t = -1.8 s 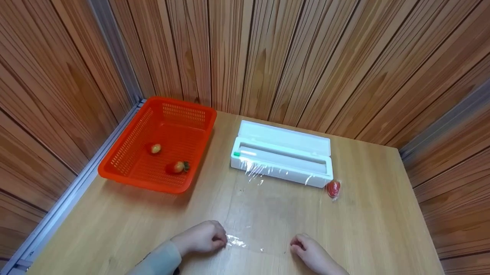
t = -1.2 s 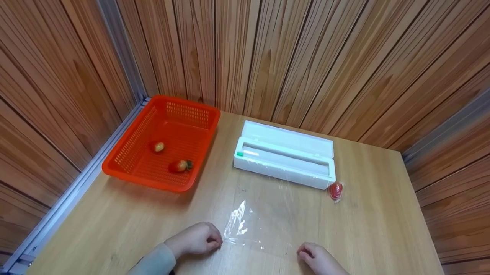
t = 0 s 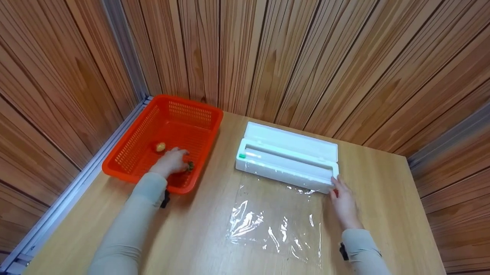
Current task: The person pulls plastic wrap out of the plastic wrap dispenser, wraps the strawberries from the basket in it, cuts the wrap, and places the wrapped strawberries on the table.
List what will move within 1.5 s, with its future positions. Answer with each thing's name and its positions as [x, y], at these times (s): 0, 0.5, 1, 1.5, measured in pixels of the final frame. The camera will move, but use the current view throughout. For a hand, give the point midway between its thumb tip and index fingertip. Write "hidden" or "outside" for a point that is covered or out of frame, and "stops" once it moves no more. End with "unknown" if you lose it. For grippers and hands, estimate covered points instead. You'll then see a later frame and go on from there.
strawberry with green leaves: [186, 166] [186, 167] [188, 162] [191, 157]

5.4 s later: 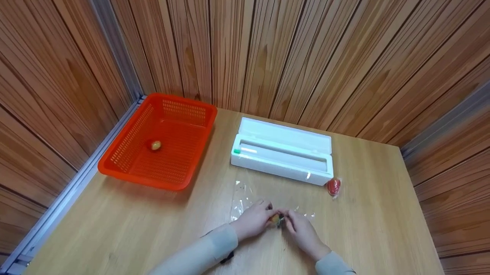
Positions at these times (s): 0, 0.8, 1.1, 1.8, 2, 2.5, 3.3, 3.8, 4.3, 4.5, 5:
strawberry with green leaves: [275, 218] [273, 218] [272, 216] [274, 219] [274, 219] [273, 219] [269, 216] [268, 215] [270, 210] stops
left hand: [280, 217] [272, 217] [272, 213] [277, 215] [278, 215] [277, 214] [277, 211] [274, 208] [262, 207] [256, 204] [247, 197]
right hand: [285, 215] [289, 214] [291, 211] [309, 223] [314, 219] [322, 209] [277, 219] [277, 219] [276, 212] [277, 210] [276, 205]

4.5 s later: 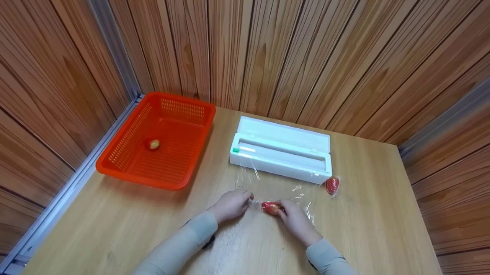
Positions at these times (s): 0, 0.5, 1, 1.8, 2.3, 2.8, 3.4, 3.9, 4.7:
strawberry with green leaves: [270, 208] [269, 206] [269, 204] [269, 202] [271, 200] [274, 201] [276, 196] [273, 193] [274, 191]
left hand: [255, 203] [246, 196] [243, 191] [245, 191] [273, 199] [276, 200] [277, 195] [271, 192] [246, 185]
right hand: [276, 208] [275, 204] [274, 206] [276, 202] [278, 199] [290, 205] [301, 202] [303, 197] [303, 198]

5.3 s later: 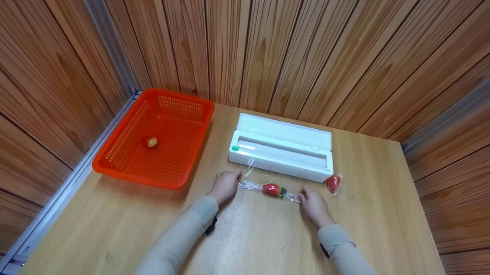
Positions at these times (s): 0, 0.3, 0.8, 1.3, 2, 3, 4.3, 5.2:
clear plastic wrap sheet: [273, 184] [273, 185] [273, 184] [272, 185] [271, 184] [247, 181] [272, 187] [272, 187]
green sliding cutter: [235, 147] [235, 147] [235, 147] [235, 147] [235, 147] [235, 148] [240, 150] [277, 158]
left hand: [242, 180] [244, 184] [242, 182] [242, 182] [243, 182] [237, 169] [239, 145] [243, 151]
right hand: [302, 195] [300, 197] [301, 198] [301, 198] [300, 182] [239, 149] [245, 149] [280, 158]

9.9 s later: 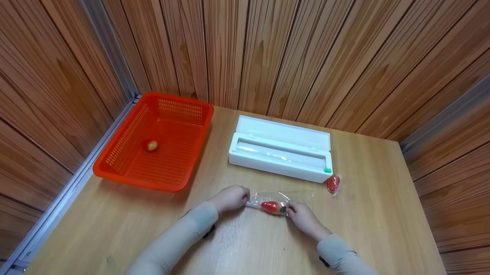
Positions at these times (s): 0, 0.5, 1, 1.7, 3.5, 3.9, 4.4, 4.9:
strawberry with green leaves: [272, 207] [271, 202] [272, 200] [272, 196] [277, 189] [274, 187] [267, 180] [276, 184]
clear plastic wrap sheet: [273, 202] [272, 199] [276, 197] [273, 195] [276, 189] [274, 187] [273, 178] [279, 184]
left hand: [252, 200] [253, 185] [270, 201] [271, 193] [270, 185] [278, 185] [266, 177] [271, 180]
right hand: [289, 209] [292, 200] [286, 206] [283, 196] [279, 189] [279, 187] [292, 182] [294, 180]

